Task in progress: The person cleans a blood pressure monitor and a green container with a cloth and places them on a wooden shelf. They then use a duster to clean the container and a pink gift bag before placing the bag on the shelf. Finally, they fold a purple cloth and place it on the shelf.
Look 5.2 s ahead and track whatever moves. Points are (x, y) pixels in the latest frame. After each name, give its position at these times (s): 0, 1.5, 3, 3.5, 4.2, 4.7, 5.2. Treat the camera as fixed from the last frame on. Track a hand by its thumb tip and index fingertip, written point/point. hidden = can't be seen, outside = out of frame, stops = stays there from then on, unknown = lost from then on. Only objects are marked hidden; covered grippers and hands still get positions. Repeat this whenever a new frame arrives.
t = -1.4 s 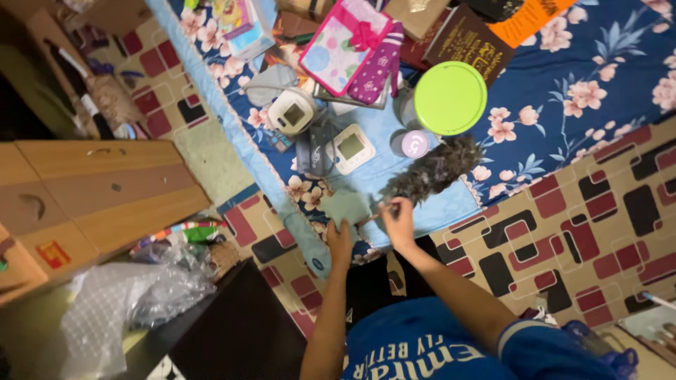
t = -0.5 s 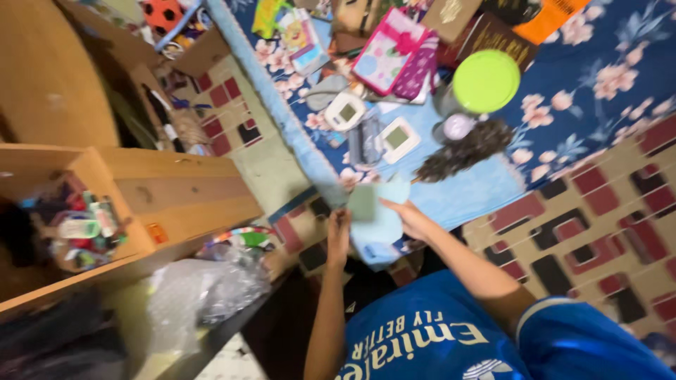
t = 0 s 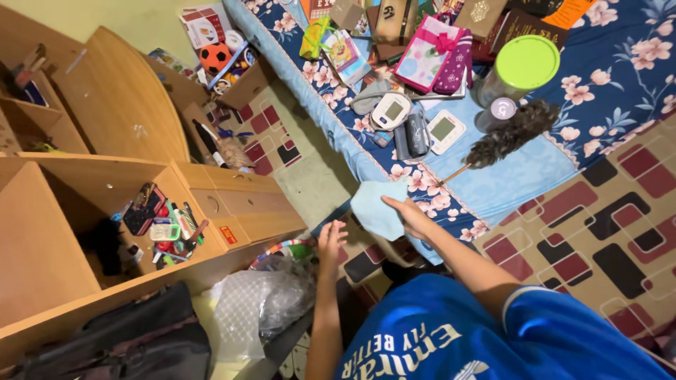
light blue cleaning cloth: (378, 208) (414, 134) (380, 78) (364, 68) (372, 40) (364, 60) (364, 70)
white blood pressure monitor with blue button: (391, 111) (391, 112) (376, 70) (374, 35) (370, 32) (385, 35) (389, 38)
left hand: (334, 223)/(341, 222) (385, 127)/(379, 112) (375, 89)/(380, 67) (366, 30)/(379, 21) (368, 33)/(380, 23) (373, 26)/(388, 21) (377, 22)/(394, 22)
right hand: (385, 200)/(378, 194) (424, 134)/(423, 135) (383, 113)/(388, 60) (363, 107)/(361, 50) (364, 80)/(374, 18) (363, 100)/(369, 41) (361, 105)/(362, 47)

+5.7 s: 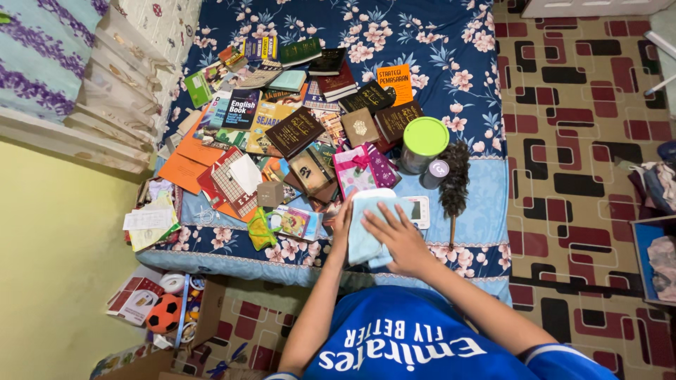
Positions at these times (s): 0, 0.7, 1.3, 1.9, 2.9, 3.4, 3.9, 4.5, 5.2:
light blue cleaning cloth: (372, 229) (406, 215) (386, 211) (379, 223) (386, 225) (388, 239) (382, 251) (387, 219) (393, 218)
white blood pressure monitor with blue button: (370, 206) (369, 217) (372, 230) (361, 223) (368, 221) (373, 213) (376, 213) (369, 222) (379, 241)
left hand: (349, 204)/(355, 191) (343, 206)/(349, 191) (361, 211)/(365, 195) (359, 210)/(364, 196) (359, 209)/(364, 195) (355, 204)/(358, 191) (352, 209)/(358, 196) (362, 215)/(362, 201) (379, 223)/(374, 204)
right hand: (384, 256)/(362, 219) (397, 225)/(393, 216) (388, 241)/(382, 213) (391, 250)/(368, 216) (407, 254)/(382, 217) (397, 266)/(381, 229) (396, 277)/(370, 242) (398, 243)/(381, 208) (400, 243)/(385, 208)

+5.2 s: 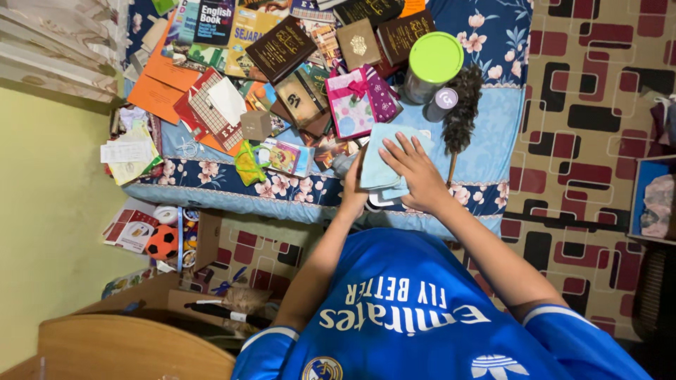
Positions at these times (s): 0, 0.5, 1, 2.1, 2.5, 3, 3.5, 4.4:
light blue cleaning cloth: (389, 159) (413, 190) (415, 164) (415, 146) (398, 195) (430, 185) stops
dark feather duster: (461, 112) (461, 112) (461, 112) (461, 112) (461, 112) (463, 108) (472, 109) (340, 161)
white blood pressure monitor with blue button: (372, 185) (381, 167) (387, 174) (383, 165) (364, 159) (349, 167) (363, 171) (364, 132)
left hand: (373, 165)/(369, 143) (355, 157)/(359, 145) (393, 182)/(358, 146) (364, 162)/(354, 145) (338, 157)/(338, 143) (320, 163)/(325, 152) (337, 165)/(343, 158) (338, 148)/(339, 138)
right hand: (394, 188)/(380, 150) (414, 199)/(408, 176) (414, 163)/(407, 161) (406, 159)/(404, 143) (414, 217)/(396, 191) (453, 176)/(458, 170) (464, 169)/(467, 172) (421, 221)/(412, 200)

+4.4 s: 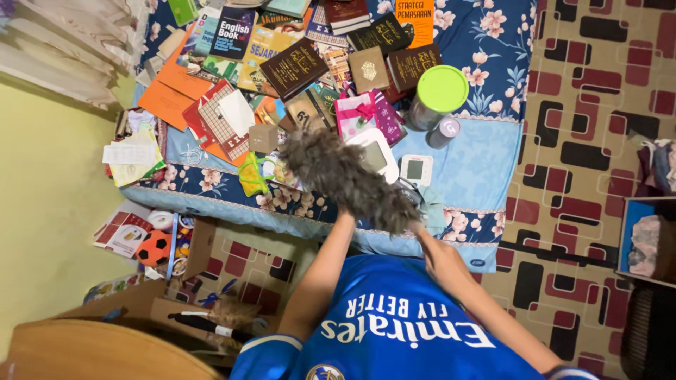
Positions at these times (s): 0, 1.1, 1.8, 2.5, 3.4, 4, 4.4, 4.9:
dark feather duster: (351, 182) (410, 156) (506, 171) (486, 163) (480, 157) stops
white blood pressure monitor with blue button: (373, 155) (369, 169) (377, 181) (379, 198) (401, 194) (390, 199) (389, 196) (366, 179)
light grey blood pressure cuff: (361, 177) (361, 177) (361, 177) (361, 177) (355, 193) (353, 195) (359, 181) (330, 180)
left hand: (347, 168)/(348, 158) (353, 161)/(364, 154) (362, 169)/(368, 163) (367, 188)/(363, 178) (355, 194)/(341, 194) (360, 197)/(351, 198) (364, 189)/(357, 185) (340, 186)/(331, 179)
right hand: (425, 246)/(418, 225) (457, 243)/(455, 228) (483, 219)/(485, 214) (462, 210)/(469, 199) (401, 189)/(405, 174) (390, 193)/(391, 189) (391, 189)/(388, 186) (365, 169)/(359, 169)

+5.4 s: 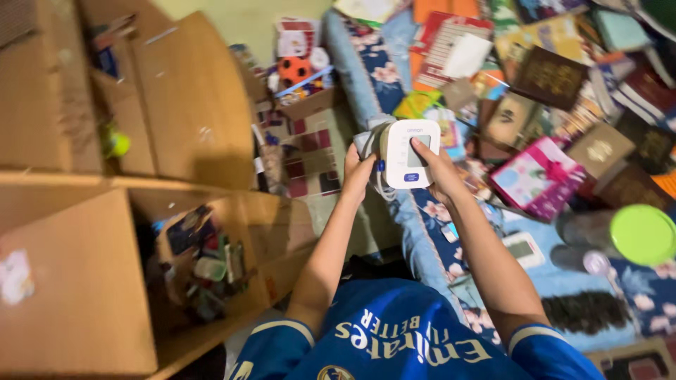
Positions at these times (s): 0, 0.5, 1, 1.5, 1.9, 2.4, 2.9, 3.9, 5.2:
white blood pressure monitor with blue button: (412, 154) (275, 161) (155, 203) (88, 247) (46, 266) (29, 290) (2, 331) outside (19, 372)
light grey blood pressure cuff: (371, 138) (235, 162) (120, 234) (93, 303) (93, 324) (90, 326) (90, 326) (90, 326) (70, 336)
left hand: (378, 149)/(375, 138) (247, 170)/(238, 160) (143, 230)/(129, 226) (100, 294)/(80, 313) (92, 327)/(61, 369) (10, 331)/outside outside (68, 300)/(63, 307) (100, 300)/(76, 345)
right hand: (414, 142)/(406, 138) (266, 150)/(265, 150) (128, 197)/(135, 196) (53, 249)/(51, 247) (16, 278)/(9, 277) (15, 307)/outside (49, 309)/outside (21, 346)/outside (39, 354)/outside

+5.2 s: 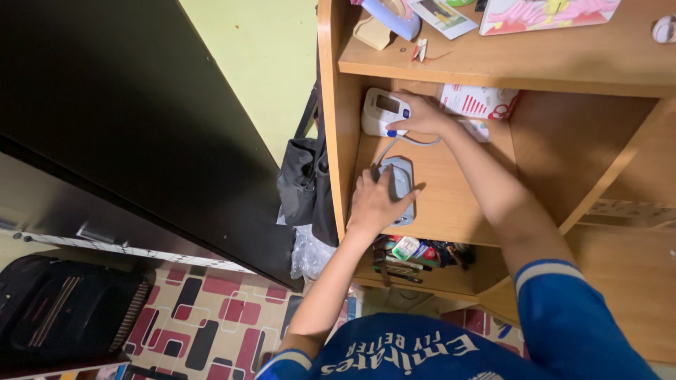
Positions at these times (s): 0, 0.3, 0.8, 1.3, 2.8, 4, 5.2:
white blood pressure monitor with blue button: (386, 113) (389, 113) (388, 110) (387, 110) (424, 121) (486, 151) (490, 155)
light grey blood pressure cuff: (397, 190) (401, 190) (417, 197) (420, 194) (475, 200) (478, 224) (470, 231)
left hand: (415, 195)/(387, 166) (414, 196)/(394, 166) (391, 145)/(391, 114) (385, 140)/(406, 119) (435, 152)/(439, 129) (487, 191)/(487, 129) (482, 138)/(489, 128)
right hand: (392, 130)/(393, 96) (413, 130)/(415, 126) (404, 186)/(410, 158) (411, 179)/(426, 154) (478, 173)/(473, 163) (507, 187)/(516, 172) (469, 181)/(486, 146)

